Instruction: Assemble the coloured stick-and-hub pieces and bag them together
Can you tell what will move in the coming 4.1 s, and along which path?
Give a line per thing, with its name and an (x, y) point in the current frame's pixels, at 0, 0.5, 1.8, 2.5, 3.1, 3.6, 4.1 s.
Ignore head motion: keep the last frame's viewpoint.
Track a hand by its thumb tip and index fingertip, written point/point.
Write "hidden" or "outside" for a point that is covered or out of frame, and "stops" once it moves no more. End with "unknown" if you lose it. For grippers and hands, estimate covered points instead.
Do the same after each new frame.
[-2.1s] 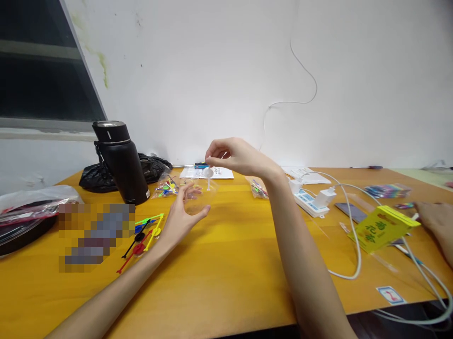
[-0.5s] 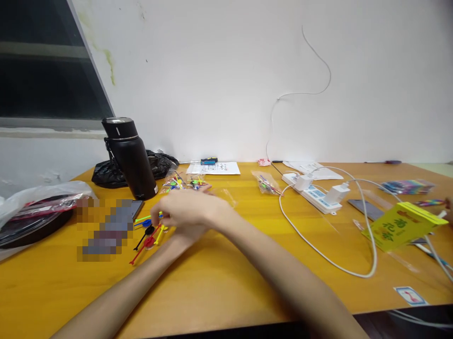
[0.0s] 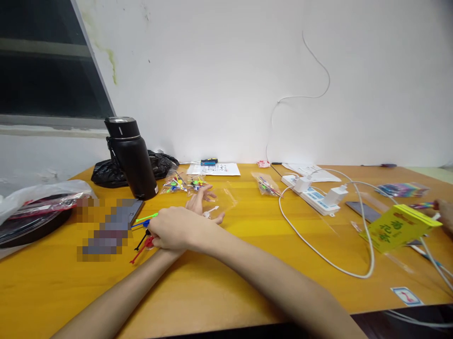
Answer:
clear plastic bag: (217, 201) (209, 206) (213, 194) (216, 198) (216, 197) (210, 200) (211, 192)
yellow stick-and-hub piece: (174, 208) (183, 187) (216, 185) hidden hidden hidden hidden
red stick-and-hub piece: (149, 243) (149, 243) (149, 243) (149, 243) (144, 240) (177, 207) (219, 166)
left hand: (222, 213)/(218, 191) (220, 210)/(212, 192) (220, 206)/(210, 184) (220, 207)/(212, 186) (221, 209)/(213, 187) (218, 205)/(209, 188) (217, 202)/(208, 184)
right hand: (167, 230)/(154, 234) (195, 182)/(185, 187) (228, 171)/(222, 172) (150, 237)/(142, 244) (151, 235)/(142, 244) (181, 174)/(171, 176) (218, 153)/(214, 154)

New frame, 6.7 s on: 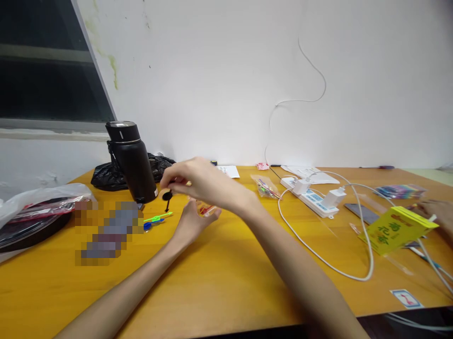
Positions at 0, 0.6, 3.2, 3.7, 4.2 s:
clear plastic bag: (207, 208) (208, 195) hidden hidden hidden
black stick-and-hub piece: (167, 196) (216, 174) hidden hidden hidden
blue stick-and-hub piece: (147, 226) (147, 226) (147, 226) (145, 207) (143, 184)
right hand: (174, 185)/(164, 193) (222, 163)/(213, 165) (165, 225)/(159, 227) (174, 216)/(159, 211) (168, 183)/(164, 189)

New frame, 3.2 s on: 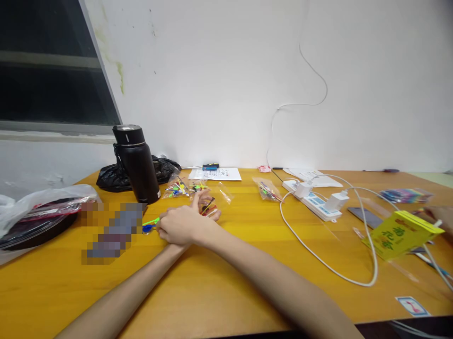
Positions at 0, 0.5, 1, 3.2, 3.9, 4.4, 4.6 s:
clear plastic bag: hidden hidden hidden (199, 188) (206, 196) stops
black stick-and-hub piece: hidden hidden hidden (196, 195) (203, 199) hidden hidden
blue stick-and-hub piece: (147, 229) (148, 209) (149, 186) (193, 202) (199, 206) stops
green stick-and-hub piece: (156, 221) (156, 221) (156, 221) hidden (221, 155) (200, 200) (199, 202)
right hand: (168, 226)/(162, 228) (176, 217)/(161, 213) (171, 185)/(168, 191) unknown

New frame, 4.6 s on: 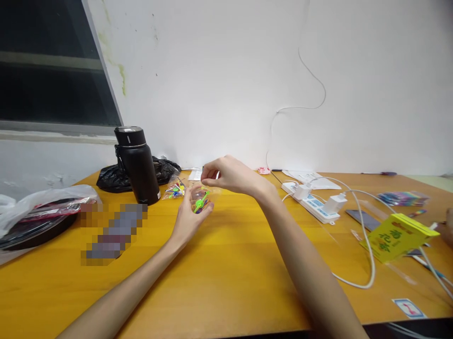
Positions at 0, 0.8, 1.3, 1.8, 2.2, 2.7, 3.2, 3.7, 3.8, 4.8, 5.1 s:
clear plastic bag: (203, 197) (199, 197) (210, 209) (215, 219) (212, 227) (209, 235) (214, 231) stops
white stick-and-hub piece: hidden hidden hidden (216, 234) (217, 239) (214, 251) (220, 246) stops
yellow stick-and-hub piece: hidden hidden (211, 213) (219, 223) (219, 229) (216, 239) (221, 234) stops
red stick-and-hub piece: hidden hidden (206, 221) (210, 231) (210, 238) (210, 252) (211, 244) stops
black stick-and-hub piece: hidden hidden hidden hidden (206, 224) (202, 233) (207, 230) stops
blue stick-and-hub piece: (200, 209) hidden hidden (213, 225) (211, 230) (208, 239) (213, 234) stops
green stick-and-hub piece: (199, 203) (198, 203) (207, 199) (211, 210) (209, 218) (208, 227) (212, 223) stops
left hand: (212, 202)/(203, 187) (213, 201)/(200, 186) (212, 202)/(204, 184) (219, 212)/(214, 196) (212, 207)/(211, 203) (210, 206)/(209, 205) (209, 205)/(206, 201) (209, 208)/(209, 202) (209, 209)/(209, 203) (208, 205)/(207, 201) (206, 203)/(206, 201)
right hand: (207, 182)/(204, 185) (209, 197)/(207, 198) (216, 181)/(215, 185) (234, 191)/(229, 194) (226, 201)/(225, 193) (223, 205)/(223, 202) stops

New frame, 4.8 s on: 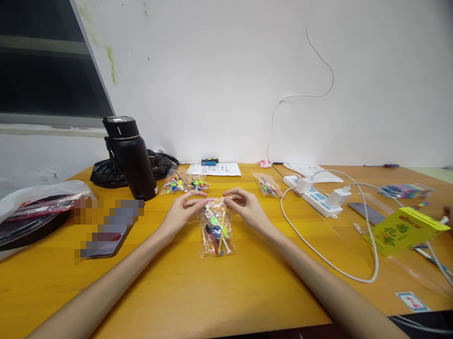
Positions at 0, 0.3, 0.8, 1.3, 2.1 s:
clear plastic bag: (216, 229) (214, 229) (215, 227) (216, 222) (212, 207)
yellow stick-and-hub piece: (224, 231) (222, 231) (224, 229) (224, 225) (219, 207)
blue stick-and-hub piece: (217, 233) (214, 232) (216, 230) (216, 227) (212, 211)
green stick-and-hub piece: (214, 220) (213, 220) (214, 218) (215, 214) (208, 200)
left hand: (208, 201)/(206, 196) (205, 198)/(205, 196) (206, 197)/(206, 194) (216, 219)/(214, 201) (209, 204)/(206, 190)
right hand: (225, 200)/(223, 197) (225, 200)/(224, 196) (226, 199)/(225, 195) (229, 196)/(227, 192) (213, 218)/(212, 201)

